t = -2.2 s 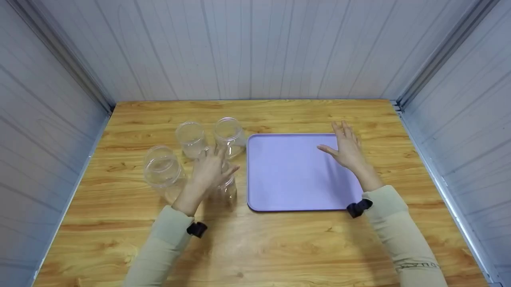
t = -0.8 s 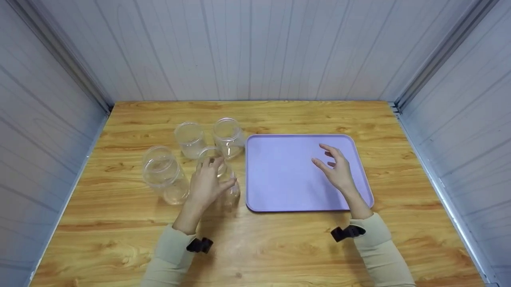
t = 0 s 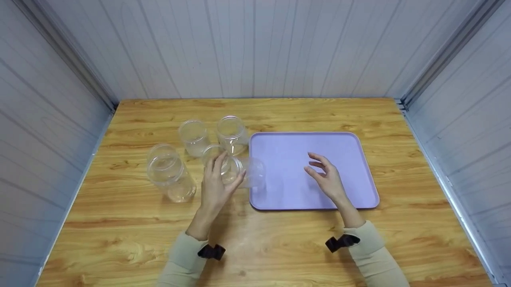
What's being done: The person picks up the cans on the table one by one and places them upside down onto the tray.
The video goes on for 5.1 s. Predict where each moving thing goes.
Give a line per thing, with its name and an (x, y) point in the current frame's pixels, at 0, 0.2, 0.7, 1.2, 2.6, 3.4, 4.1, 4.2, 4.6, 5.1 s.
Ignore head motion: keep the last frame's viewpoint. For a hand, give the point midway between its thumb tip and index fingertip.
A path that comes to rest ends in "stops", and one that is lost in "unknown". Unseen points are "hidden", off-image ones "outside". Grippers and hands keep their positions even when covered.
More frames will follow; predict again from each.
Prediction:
medium-tall clear plastic jar: (242, 171) (247, 170) (262, 173) (272, 175) (276, 176) (290, 165) (309, 156) (313, 154) (322, 154) (333, 150)
left hand: (234, 160) (235, 160) (243, 161) (247, 164) (251, 163) (236, 159) (222, 155) (221, 155) (212, 153) (198, 152)
right hand: (304, 159) (301, 160) (295, 165) (293, 166) (289, 168) (300, 157) (312, 146) (314, 144) (322, 141) (330, 137)

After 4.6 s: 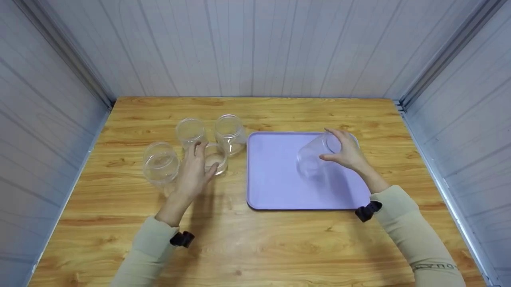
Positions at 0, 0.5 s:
medium-tall clear plastic jar: (320, 154) (331, 150)
left hand: (210, 152) (195, 151)

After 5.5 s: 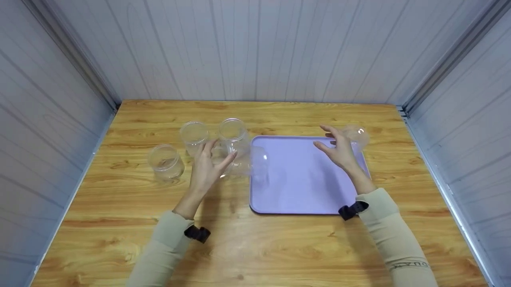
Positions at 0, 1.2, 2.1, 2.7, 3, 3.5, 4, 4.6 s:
tall clear plastic jar: (239, 160) (268, 159) (279, 164) (281, 162) (281, 161) (293, 157) (300, 153) (307, 146)
left hand: (225, 145) (243, 149) (249, 155) (249, 153) (245, 151) (234, 150) (225, 155) (223, 150)
right hand: (315, 132) (299, 148) (297, 153) (300, 150) (302, 149) (305, 143) (306, 136) (306, 129)

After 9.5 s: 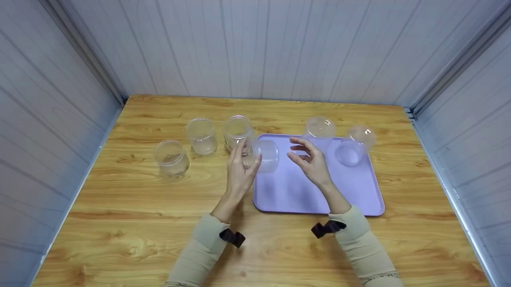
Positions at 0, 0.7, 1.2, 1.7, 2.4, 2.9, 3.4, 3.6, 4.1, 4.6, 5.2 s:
short clear plastic jar: (262, 156) (273, 160) (273, 163) (273, 161) (278, 157) (278, 156) (278, 153) (277, 153) (276, 150) stops
left hand: (250, 145) (259, 150) (259, 152) (258, 150) (252, 140) (244, 133) (244, 127) (244, 126) (244, 127) (243, 124) (242, 122)
right hand: (287, 145) (280, 154) (278, 156) (278, 154) (275, 151) (269, 150) (270, 146) (269, 145) (267, 143) stops

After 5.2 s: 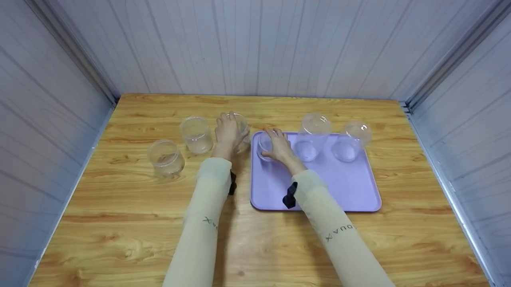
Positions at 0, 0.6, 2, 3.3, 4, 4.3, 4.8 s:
wide clear plastic jar with white label: (235, 132) (235, 132) (242, 136) (267, 147) (273, 151) (275, 154) (276, 158)
left hand: (237, 120) (237, 120) (241, 119) (250, 132) (250, 139) (251, 144) (253, 148)
right hand: (260, 138) (259, 138) (268, 134) (286, 140) (290, 144) (290, 147) (293, 151)

